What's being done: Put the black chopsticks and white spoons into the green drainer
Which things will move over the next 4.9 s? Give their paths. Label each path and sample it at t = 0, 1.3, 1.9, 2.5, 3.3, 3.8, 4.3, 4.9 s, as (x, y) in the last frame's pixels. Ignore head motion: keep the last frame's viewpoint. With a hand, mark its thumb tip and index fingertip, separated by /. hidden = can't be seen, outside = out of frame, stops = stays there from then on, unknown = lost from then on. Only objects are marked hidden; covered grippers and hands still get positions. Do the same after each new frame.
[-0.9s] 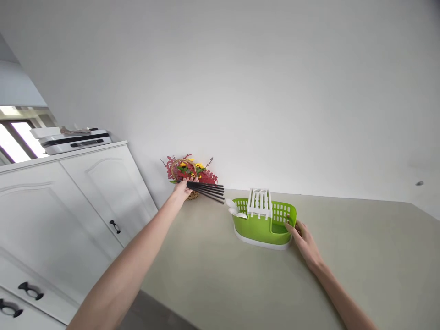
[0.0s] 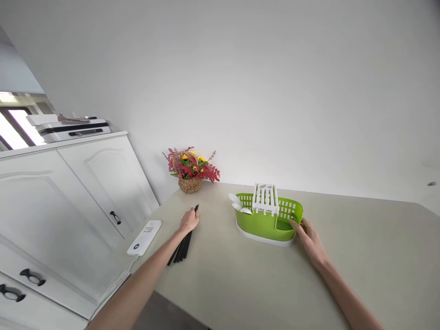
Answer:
bunch of white spoons: (239, 206) (239, 206) (248, 209) (249, 214) (242, 198) (237, 192) (221, 207) (205, 221)
left hand: (199, 212)/(197, 214) (246, 191)/(246, 199) (256, 207)/(249, 212) (256, 221)/(250, 213) (251, 188)/(241, 184) (237, 173)/(228, 179) unknown

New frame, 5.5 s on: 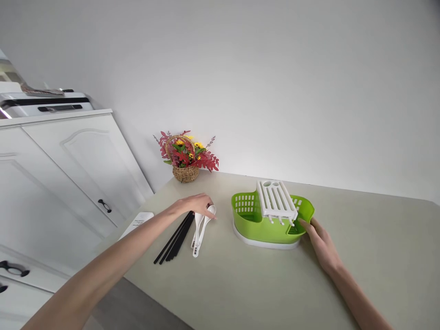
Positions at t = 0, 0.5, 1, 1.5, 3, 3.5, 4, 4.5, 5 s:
green drainer with white rack: (271, 218) (271, 218) (271, 218) (275, 222) (224, 186) (214, 189) (212, 191) stops
left hand: (215, 221)/(205, 215) (223, 219)/(214, 215) (218, 196)/(214, 193) (309, 212)/(293, 187) (228, 173)/(234, 164) (215, 176)/(220, 166) (211, 178)/(218, 168) (207, 182)/(211, 170) (182, 243)/(177, 232)
right hand: (300, 219)/(294, 215) (300, 219)/(294, 213) (300, 220)/(293, 214) (302, 219)/(294, 214) (297, 223)/(297, 213) (297, 225)/(298, 214) (295, 226)/(295, 215) stops

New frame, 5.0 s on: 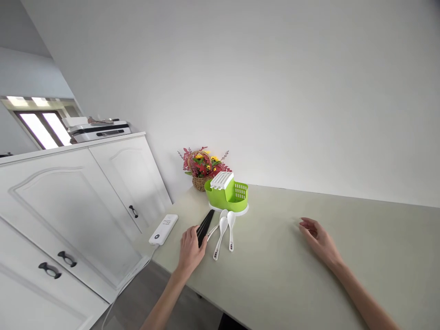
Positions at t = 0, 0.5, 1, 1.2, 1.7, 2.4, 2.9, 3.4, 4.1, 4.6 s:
left hand: (204, 236)/(200, 227) (199, 239)/(197, 233) (194, 236)/(193, 237) (195, 237)/(193, 239) (197, 239)/(193, 240) (194, 239)/(193, 241) (196, 241)/(193, 241) (196, 241)/(193, 242) stops

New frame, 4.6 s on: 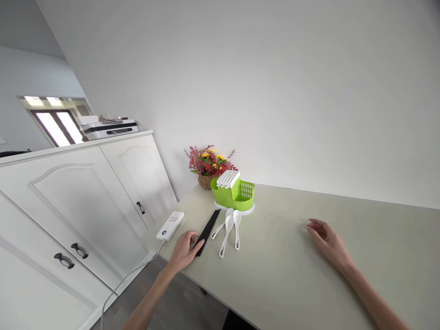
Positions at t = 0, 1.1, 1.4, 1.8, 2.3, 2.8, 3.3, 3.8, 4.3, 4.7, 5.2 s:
left hand: (202, 241)/(199, 239) (200, 240)/(199, 239) (200, 239)/(199, 239) (203, 243)/(200, 239) (204, 242)/(199, 241) (199, 237)/(198, 240) (200, 236)/(199, 239) (196, 236)/(195, 239) (195, 232)/(197, 232) (208, 241)/(202, 240) (199, 240)/(201, 234)

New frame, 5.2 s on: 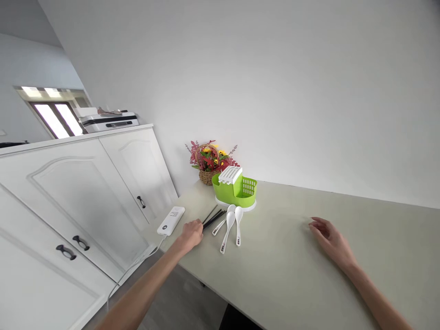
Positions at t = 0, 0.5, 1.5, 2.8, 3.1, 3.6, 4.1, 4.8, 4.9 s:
bunch of black chopsticks: (207, 224) (222, 219) (296, 248) (300, 263) stops
bunch of white spoons: (230, 226) (230, 226) (230, 226) (230, 226) (232, 218) (229, 216) (267, 223) (342, 262) (344, 265)
left hand: (200, 235)/(201, 229) (219, 229)/(219, 230) (286, 261)/(291, 258) (247, 230)/(230, 212) (242, 226)/(231, 211) (234, 222)/(228, 221) (270, 234)/(270, 231) (345, 274)/(347, 274) (345, 278)/(349, 274)
right hand: (312, 227)/(312, 219) (311, 226)/(311, 219) (294, 226)/(292, 216) (318, 232)/(314, 222) (324, 229)/(320, 222) (326, 228)/(322, 223) (343, 224)/(334, 220) (339, 228)/(329, 227) (338, 229)/(329, 228)

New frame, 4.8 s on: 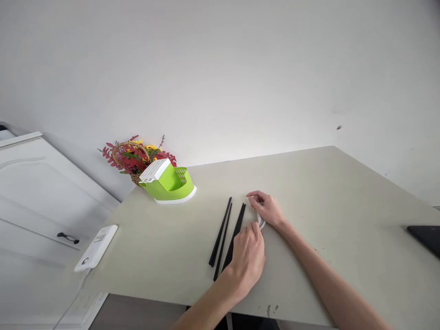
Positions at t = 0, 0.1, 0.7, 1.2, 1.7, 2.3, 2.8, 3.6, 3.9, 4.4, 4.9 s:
bunch of black chopsticks: (228, 240) (228, 240) (228, 240) (228, 240) (228, 240) (228, 240) (228, 240) (228, 240) (228, 240) (225, 244) (219, 243)
bunch of white spoons: (261, 224) (261, 226) (262, 230) (260, 233) stops
green drainer with white rack: (168, 182) (168, 182) (168, 182) (168, 182) (170, 184) (225, 172) (251, 174) (248, 177) stops
left hand: (257, 236)/(261, 234) (258, 239)/(261, 233) (265, 244)/(262, 229) (194, 185)/(187, 172) (164, 175)/(164, 166) (227, 160)/(228, 155) (258, 165)/(261, 157) (224, 210)/(220, 213) (225, 218)/(219, 222) (222, 217)/(219, 222) (212, 221)/(208, 225)
right hand: (250, 198)/(247, 199) (250, 199)/(247, 200) (252, 199)/(249, 198) (256, 194)/(254, 194) (267, 188)/(266, 187) (274, 186)/(272, 185) (279, 180)/(284, 173) (275, 182)/(272, 173) (276, 181)/(277, 173) (277, 185)/(279, 176) unknown

